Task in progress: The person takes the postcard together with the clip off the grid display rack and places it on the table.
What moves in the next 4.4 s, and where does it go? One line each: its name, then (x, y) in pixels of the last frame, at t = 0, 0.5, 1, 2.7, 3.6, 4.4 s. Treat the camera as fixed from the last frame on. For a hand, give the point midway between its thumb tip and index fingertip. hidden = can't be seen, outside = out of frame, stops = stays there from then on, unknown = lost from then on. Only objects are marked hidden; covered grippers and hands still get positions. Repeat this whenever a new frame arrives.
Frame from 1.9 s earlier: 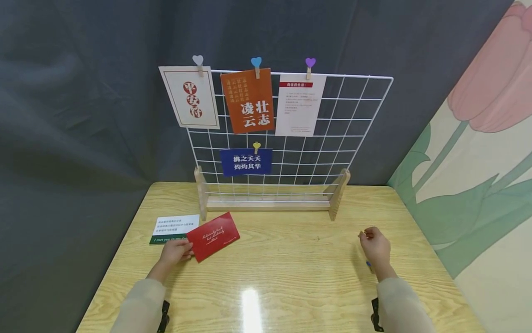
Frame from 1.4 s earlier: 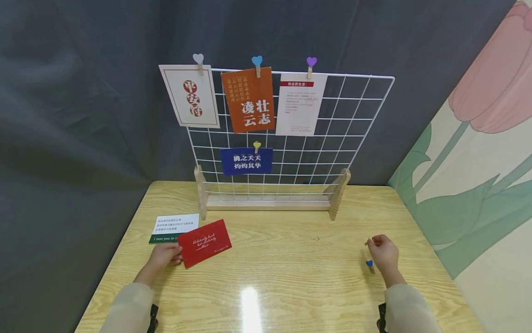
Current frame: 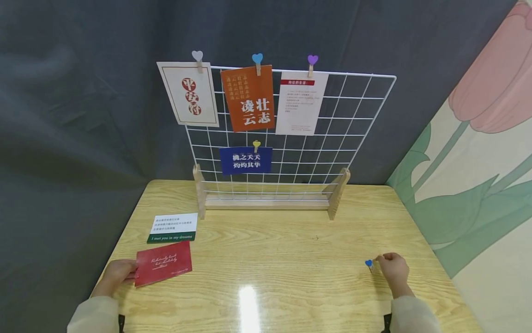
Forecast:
right hand: (389, 259) (390, 263) (391, 268) (410, 240) (429, 195) (433, 171)

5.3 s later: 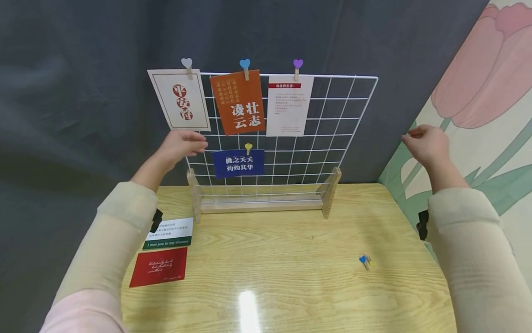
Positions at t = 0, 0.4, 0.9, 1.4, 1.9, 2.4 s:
left hand: (212, 141) (221, 135) (233, 132) (247, 132) (259, 131) (268, 131)
right hand: (412, 133) (407, 119) (402, 104) (390, 79) (362, 65) (335, 60)

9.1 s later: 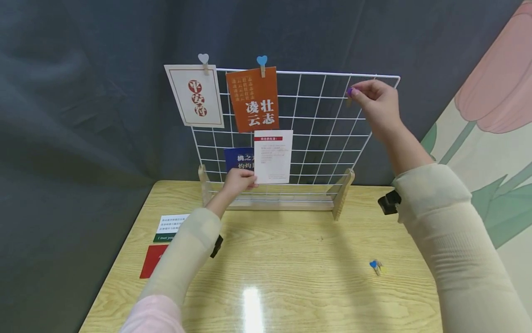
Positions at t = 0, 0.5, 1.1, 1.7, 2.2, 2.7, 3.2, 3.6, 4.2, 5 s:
white postcard with red header: (273, 157) (265, 166) (258, 181) (246, 192) (240, 201) (234, 207) (228, 214) (225, 219) (222, 223) (221, 231)
wooden clip with purple heart: (350, 95) (347, 118) (352, 148) (356, 170) (359, 186) (361, 202) (373, 221) (380, 233) (388, 246) (391, 255)
left hand: (262, 177) (256, 186) (250, 199) (240, 210) (231, 220) (226, 227) (220, 233) (217, 238) (214, 242) (212, 244)
right hand: (356, 91) (353, 115) (357, 145) (363, 169) (364, 183) (366, 199) (380, 217) (388, 229) (396, 242) (398, 251)

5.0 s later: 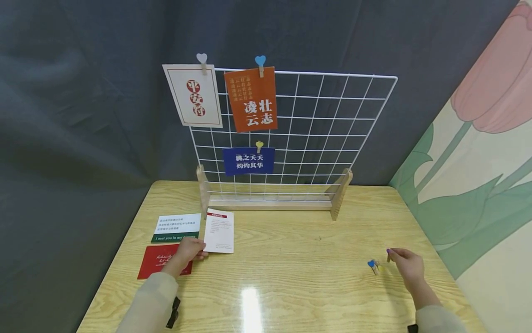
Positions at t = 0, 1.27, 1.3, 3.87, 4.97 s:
wooden clip with purple heart: (389, 254) (383, 269) (383, 269) (381, 274) (381, 274)
left hand: (211, 245) (210, 250) (210, 250) (199, 238) (195, 210)
right hand: (395, 250) (392, 269) (391, 269) (408, 264) (415, 231)

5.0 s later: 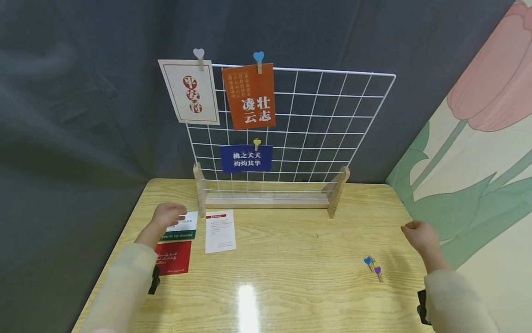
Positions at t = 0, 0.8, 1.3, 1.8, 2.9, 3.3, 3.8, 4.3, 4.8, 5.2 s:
left hand: (192, 208) (194, 192) (197, 183) (202, 177) (212, 167) (217, 166) (223, 166) (230, 163) stops
right hand: (412, 228) (402, 191) (390, 176) (375, 163) (336, 150) (319, 144) (300, 142) (283, 142) (269, 142) (265, 142)

